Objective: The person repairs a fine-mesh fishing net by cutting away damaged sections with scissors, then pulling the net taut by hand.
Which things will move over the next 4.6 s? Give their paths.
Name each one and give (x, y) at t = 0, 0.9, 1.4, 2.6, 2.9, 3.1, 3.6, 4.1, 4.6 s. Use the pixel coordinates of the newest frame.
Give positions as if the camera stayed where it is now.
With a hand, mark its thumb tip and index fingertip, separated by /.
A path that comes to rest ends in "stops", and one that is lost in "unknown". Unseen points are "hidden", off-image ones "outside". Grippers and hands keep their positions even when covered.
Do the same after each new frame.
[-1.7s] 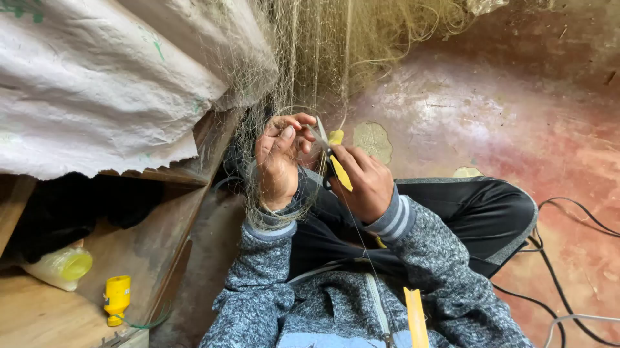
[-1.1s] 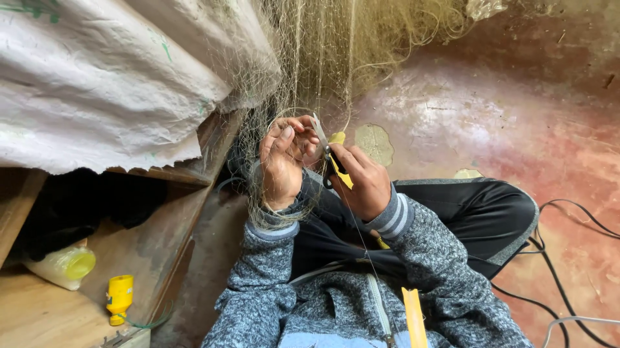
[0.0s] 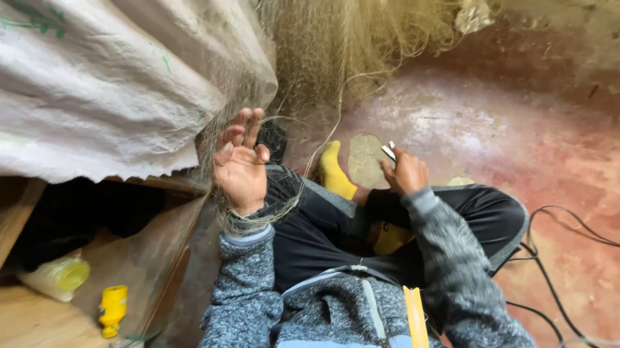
fine-mesh fishing net: (305, 63) (319, 52) (316, 64) (358, 36) (379, 24) (367, 28) (381, 18) (374, 12) (372, 10)
left hand: (228, 143)/(239, 127) (221, 147)/(239, 138) (233, 153)/(250, 145) (252, 130)/(252, 116) (306, 166)/(307, 174) (381, 201)/(377, 209) (262, 101)/(341, 59) (265, 102)/(329, 75) (288, 114)/(355, 91)
right hand: (382, 162)/(392, 152) (451, 333)/(458, 323) outside/(469, 336) (518, 149)/(449, 126) (471, 153)/(421, 93) (461, 143)/(379, 103) (436, 87)/(470, 47) (528, 77)/(476, 34) (522, 78)/(476, 39)

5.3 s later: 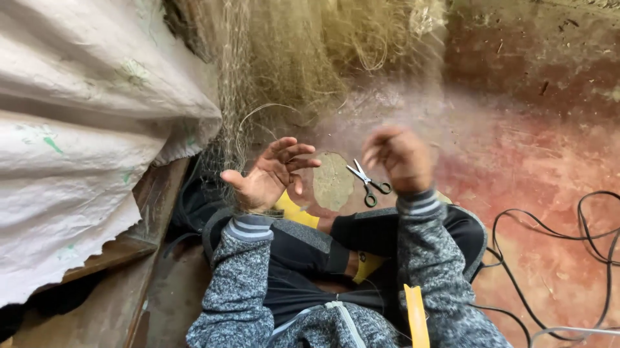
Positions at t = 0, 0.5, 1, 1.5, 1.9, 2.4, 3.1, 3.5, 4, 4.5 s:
fine-mesh fishing net: (305, 68) (266, 72) (278, 85) (275, 95) (264, 102) (268, 96) (276, 96) (275, 117) (287, 113) (308, 96)
left hand: (222, 178)/(295, 139) (209, 185)/(286, 144) (221, 174)/(289, 145) (218, 174)/(284, 144) (206, 179)/(273, 145) (207, 163)/(264, 135) (205, 167)/(259, 136) (170, 225)/(228, 194) (153, 235)/(199, 203) (195, 202)/(247, 173)
right hand: (394, 144)/(373, 132) (341, 216)/(329, 207) (328, 287)/(322, 279) (329, 284)/(330, 282) (328, 285)/(329, 278) (328, 297)/(332, 293) (332, 285)/(332, 283) (310, 255)/(307, 259) (400, 172)/(368, 149) (420, 197)/(397, 173)

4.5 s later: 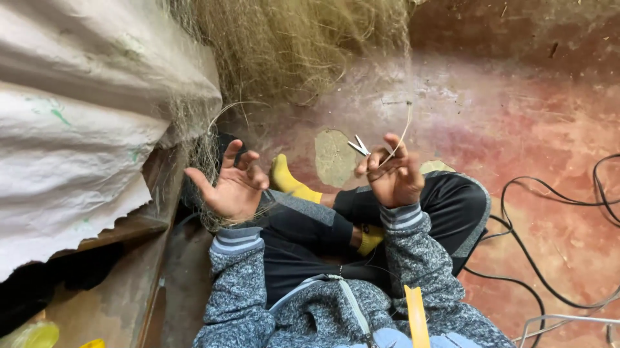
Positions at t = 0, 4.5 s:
fine-mesh fishing net: (291, 58) (300, 79)
right hand: (414, 158)/(388, 134) (402, 135)/(395, 134)

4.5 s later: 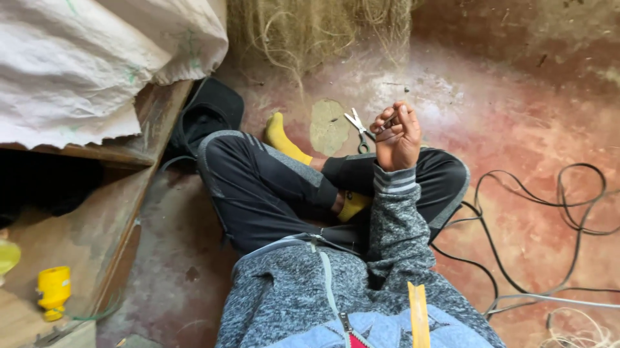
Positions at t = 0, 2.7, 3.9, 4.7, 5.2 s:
fine-mesh fishing net: (315, 34) (321, 48) (330, 56) (306, 50) (302, 46)
right hand: (404, 107)/(398, 105) (399, 115)/(400, 107) (362, 147)/(360, 142) (365, 104)/(366, 97) (400, 98)/(388, 103)

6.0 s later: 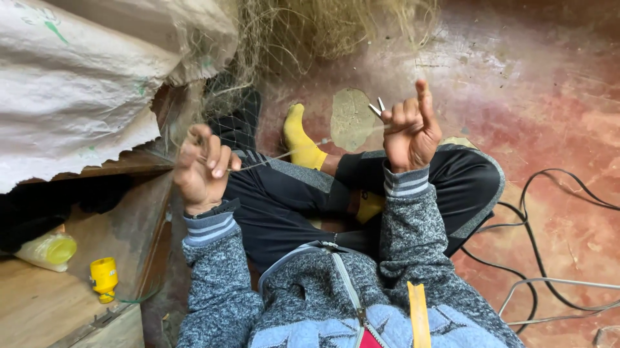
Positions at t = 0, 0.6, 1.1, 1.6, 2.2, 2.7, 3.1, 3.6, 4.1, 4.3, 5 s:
fine-mesh fishing net: (305, 43) (316, 42) (318, 38) (317, 42) (323, 38) (321, 37) (316, 32) (309, 35) (305, 34) (299, 31) (304, 18)
left hand: (193, 149)/(208, 134) (177, 151)/(195, 158) (194, 157)/(210, 167) (238, 157)/(251, 144) (205, 140)/(236, 141) (269, 148)/(272, 138) (220, 148)/(230, 163) (221, 158)/(231, 163) (222, 159)/(232, 137) (232, 159)/(243, 152) (210, 155)/(227, 122)
right hand: (429, 98)/(419, 81) (429, 105)/(422, 103) (417, 108)/(411, 105) (396, 115)/(390, 112) (399, 131)/(377, 101) (394, 112)/(390, 107) (414, 114)/(402, 111) (385, 122)/(380, 119) (417, 118)/(395, 111) (375, 128)/(373, 118) (400, 107)/(397, 107)

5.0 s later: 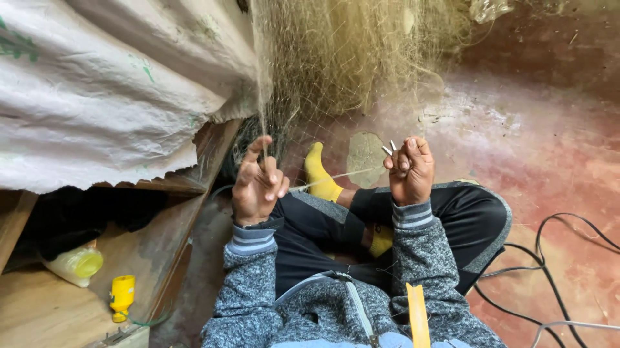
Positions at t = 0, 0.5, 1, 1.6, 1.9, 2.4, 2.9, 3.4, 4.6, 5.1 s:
fine-mesh fishing net: (334, 68) (339, 37) (337, 35) (331, 33) (331, 21) (322, 15) (325, 35) (329, 36) (357, 66) (332, 31)
left hand: (252, 166)/(268, 141) (231, 119)/(246, 137) (249, 77)/(245, 58) (251, 56)/(256, 59) (264, 58)/(267, 53) (241, 75)/(243, 79) (293, 156)/(324, 138) (293, 176)/(358, 125) (253, 70)/(274, 66) (267, 37)/(276, 30)
right hand: (410, 141)/(408, 140) (400, 143)/(399, 144) (394, 143)/(393, 141) (393, 143)/(391, 142) (389, 145)/(388, 143) (392, 160)/(375, 149) (406, 191)/(357, 151) (426, 205)/(390, 180) (430, 163)/(405, 164) (418, 148)/(398, 144)

